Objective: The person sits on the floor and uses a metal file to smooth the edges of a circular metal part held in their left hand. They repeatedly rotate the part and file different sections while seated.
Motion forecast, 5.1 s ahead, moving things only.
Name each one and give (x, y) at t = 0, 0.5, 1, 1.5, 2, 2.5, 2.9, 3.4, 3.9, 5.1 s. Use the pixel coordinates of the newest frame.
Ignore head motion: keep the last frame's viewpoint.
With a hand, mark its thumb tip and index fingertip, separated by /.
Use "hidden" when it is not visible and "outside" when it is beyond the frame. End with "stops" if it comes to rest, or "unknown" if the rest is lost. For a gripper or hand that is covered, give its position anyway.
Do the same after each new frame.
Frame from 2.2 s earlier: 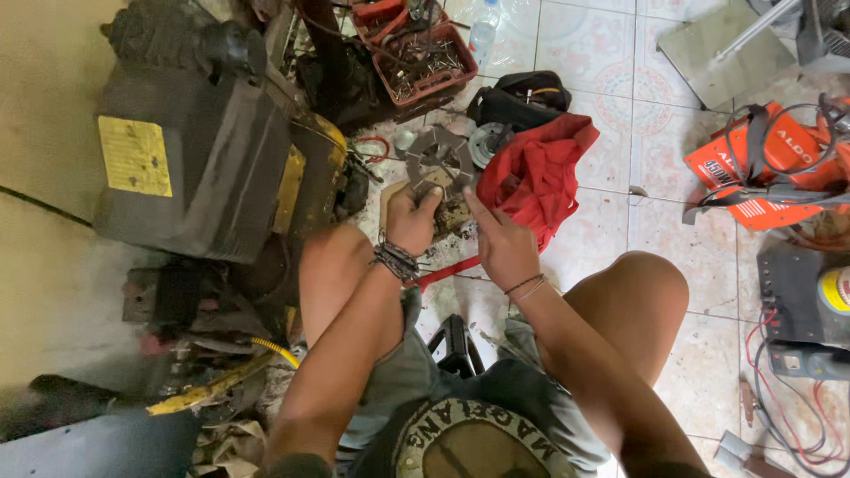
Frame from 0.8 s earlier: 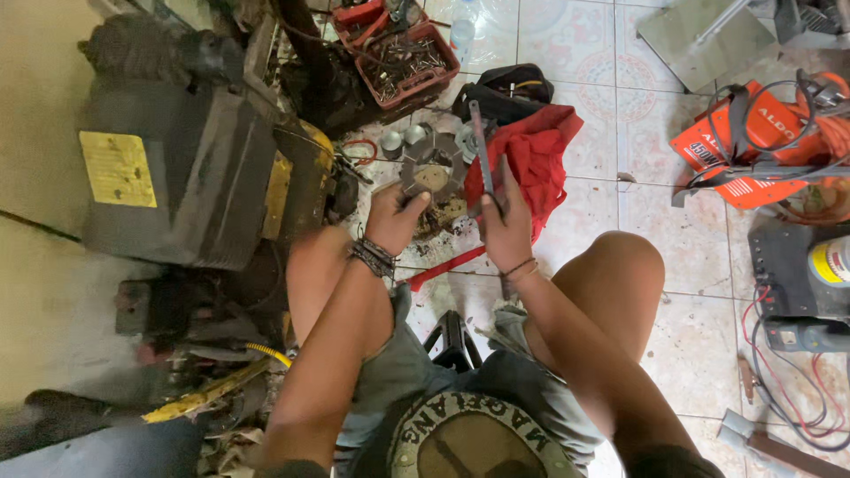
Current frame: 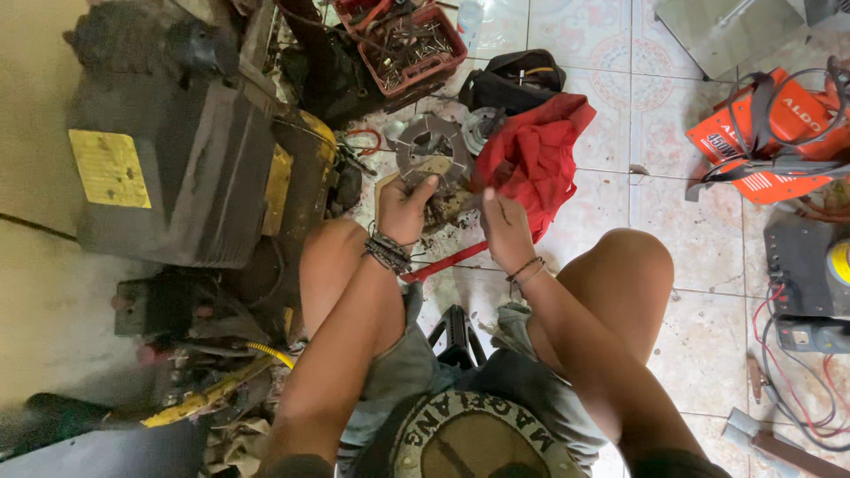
grooved circular metal ring plate: (433, 150) (429, 149) (432, 149) (425, 143) (442, 158) (418, 143) (376, 130) (429, 151) (409, 142) (412, 143)
long thin metal file: (489, 190) (475, 192) (469, 197) (461, 193) (462, 193) (460, 199) (460, 207) (466, 195) stops
left hand: (433, 169)/(437, 197) (430, 171)/(436, 187) (430, 168)/(435, 190) (418, 175)/(424, 182) (442, 183)/(443, 191) (413, 170)/(416, 195) (379, 156)/(383, 187) (416, 171)/(423, 162) (411, 168)/(401, 202) (410, 170)/(417, 171)
right hand: (490, 190)/(483, 224) (482, 197)/(482, 230) (475, 204)/(478, 237) (472, 204)/(473, 234) (470, 203)/(467, 227) (467, 210)/(466, 231) (471, 220)/(477, 242) (471, 204)/(474, 210) (468, 210)/(465, 234) (472, 211)/(476, 233)

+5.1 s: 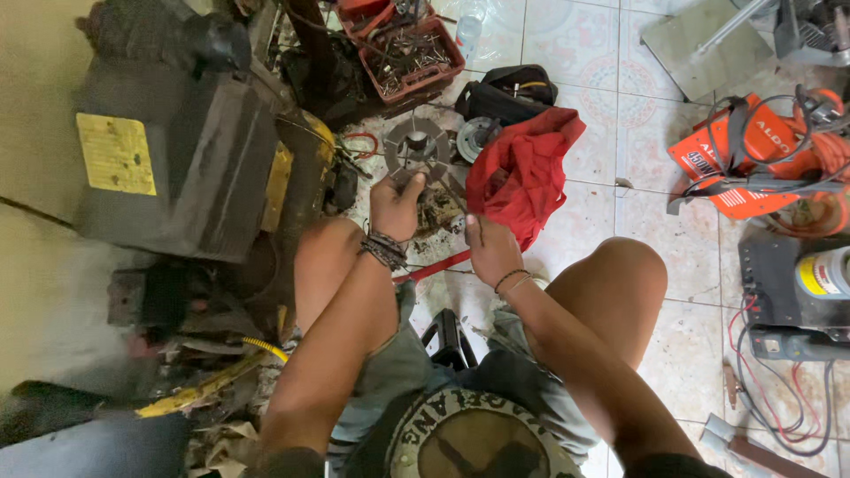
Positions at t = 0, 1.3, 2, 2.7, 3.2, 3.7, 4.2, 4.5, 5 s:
grooved circular metal ring plate: (416, 150) (418, 148) (415, 146) (443, 160) (452, 172) (464, 177) (446, 164) (436, 157) (442, 160)
long thin metal file: (462, 207) (471, 197) (469, 201) (473, 200) (502, 200) (507, 201) (489, 195) (470, 199) (468, 200)
left hand: (413, 176)/(419, 178) (410, 177)/(415, 192) (407, 176)/(413, 192) (438, 173)/(439, 199) (443, 191)/(446, 201) (462, 199)/(457, 219) (446, 183)/(441, 209) (432, 186)/(429, 208) (446, 182)/(443, 201)
right hand: (472, 218)/(474, 240) (480, 208)/(479, 230) (477, 213)/(479, 234) (478, 209)/(478, 231) (491, 199)/(484, 214) (488, 200)/(484, 204) (482, 200)/(478, 222) (476, 207)/(474, 236) (473, 207)/(467, 230)

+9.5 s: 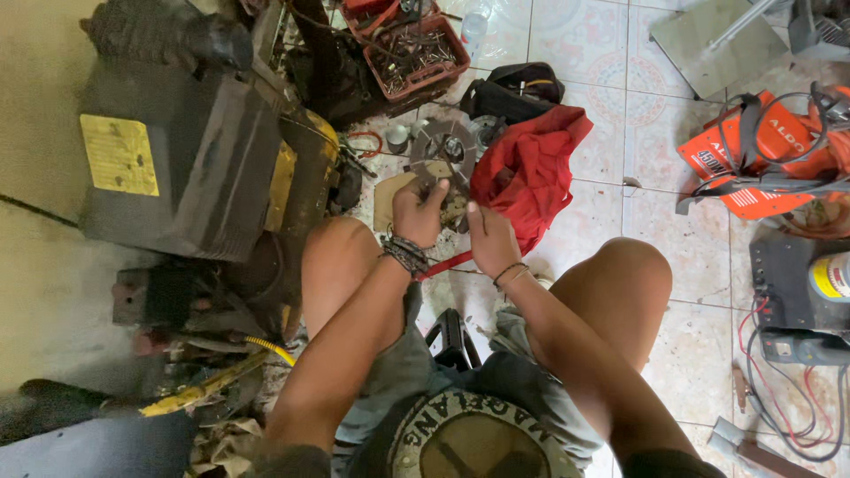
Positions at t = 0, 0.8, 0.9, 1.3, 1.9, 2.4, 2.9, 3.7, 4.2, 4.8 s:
grooved circular metal ring plate: (444, 154) (395, 136) (396, 136) (404, 137) (427, 144) (426, 145) (425, 144) (432, 151) (434, 151) (398, 131)
long thin metal file: (466, 194) (455, 207) (456, 207) (457, 207) (478, 200) (472, 197) (466, 198) stops
left hand: (440, 172)/(439, 199) (401, 163)/(401, 193) (401, 159)/(403, 187) (408, 165)/(415, 184) (419, 159)/(420, 194) (422, 166)/(421, 195) (430, 163)/(423, 194) (431, 180)/(429, 202) (431, 172)/(424, 207) (401, 149)/(400, 188)
right hand: (471, 206)/(469, 229) (461, 218)/(466, 240) (460, 219)/(464, 241) (462, 218)/(465, 237) (485, 207)/(482, 213) (476, 207)/(471, 221) (474, 210)/(471, 236) (472, 211)/(470, 233) (470, 213)/(469, 238) (474, 213)/(475, 238)

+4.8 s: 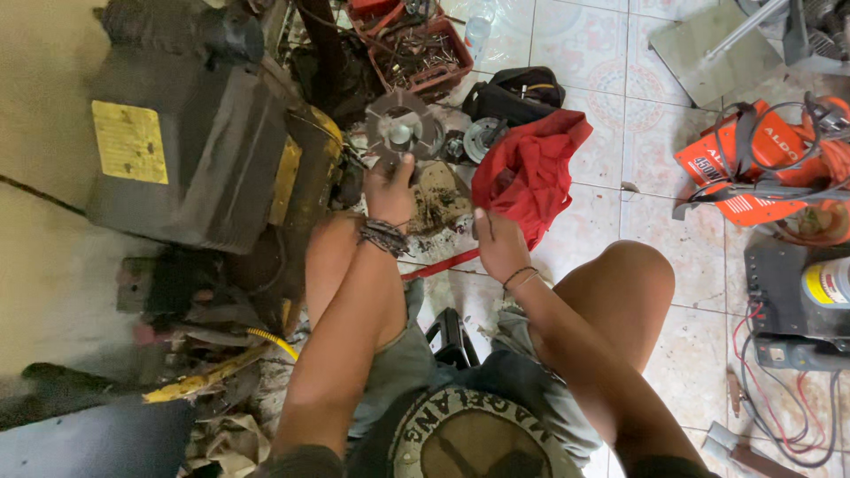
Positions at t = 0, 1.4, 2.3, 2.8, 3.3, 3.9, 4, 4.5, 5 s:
grooved circular metal ring plate: (404, 129) (426, 142) (389, 133) (438, 147) (425, 137) (448, 151) (446, 149) (422, 130) (448, 150)
long thin metal file: (471, 202) (466, 201) (471, 202) (472, 196) (467, 197) (470, 194) (471, 191) (497, 192) (505, 186)
left hand: (406, 146)/(405, 185) (427, 164)/(422, 196) (392, 156)/(394, 186) (431, 164)/(422, 194) (418, 161)/(415, 193) (433, 172)/(434, 198) (433, 170)/(433, 197) (412, 154)/(409, 189) (431, 167)/(425, 200)
right hand: (477, 212)/(477, 236) (472, 213)/(472, 235) (478, 213)/(478, 237) (476, 206)/(477, 220) (474, 208)/(472, 231) (475, 202)/(470, 229) (475, 197)/(470, 224) (497, 195)/(491, 217) (507, 191)/(494, 208)

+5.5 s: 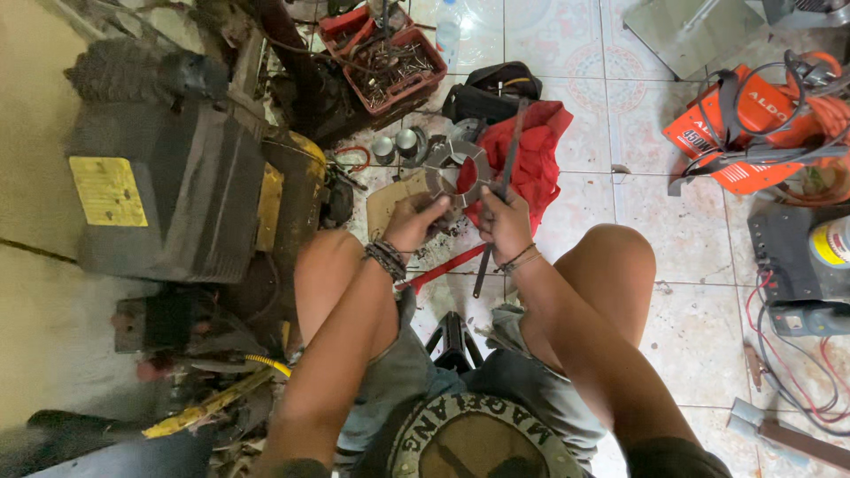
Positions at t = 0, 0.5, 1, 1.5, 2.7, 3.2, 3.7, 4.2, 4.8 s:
grooved circular metal ring plate: (458, 173) (438, 166) (416, 156) (418, 157) (419, 159) (421, 161) (433, 190) (433, 206) (422, 169)
long thin metal file: (501, 197) (485, 189) (454, 198) (452, 198) (454, 197) (452, 202) (452, 222) (455, 236) (458, 210)
left hand: (452, 198)/(450, 208) (444, 194)/(446, 197) (429, 171)/(431, 199) (430, 179)/(433, 184) (427, 173)/(435, 185) (430, 173)/(434, 187) (441, 210)/(441, 217) (438, 220)/(441, 226) (439, 170)/(428, 209)
right hand: (483, 187)/(484, 194) (478, 188)/(462, 198) (461, 208)/(457, 230) (460, 209)/(459, 234) (461, 207)/(459, 232) (457, 208)/(456, 236) (458, 226)/(456, 254) (459, 244)/(453, 267) (465, 218)/(459, 246)

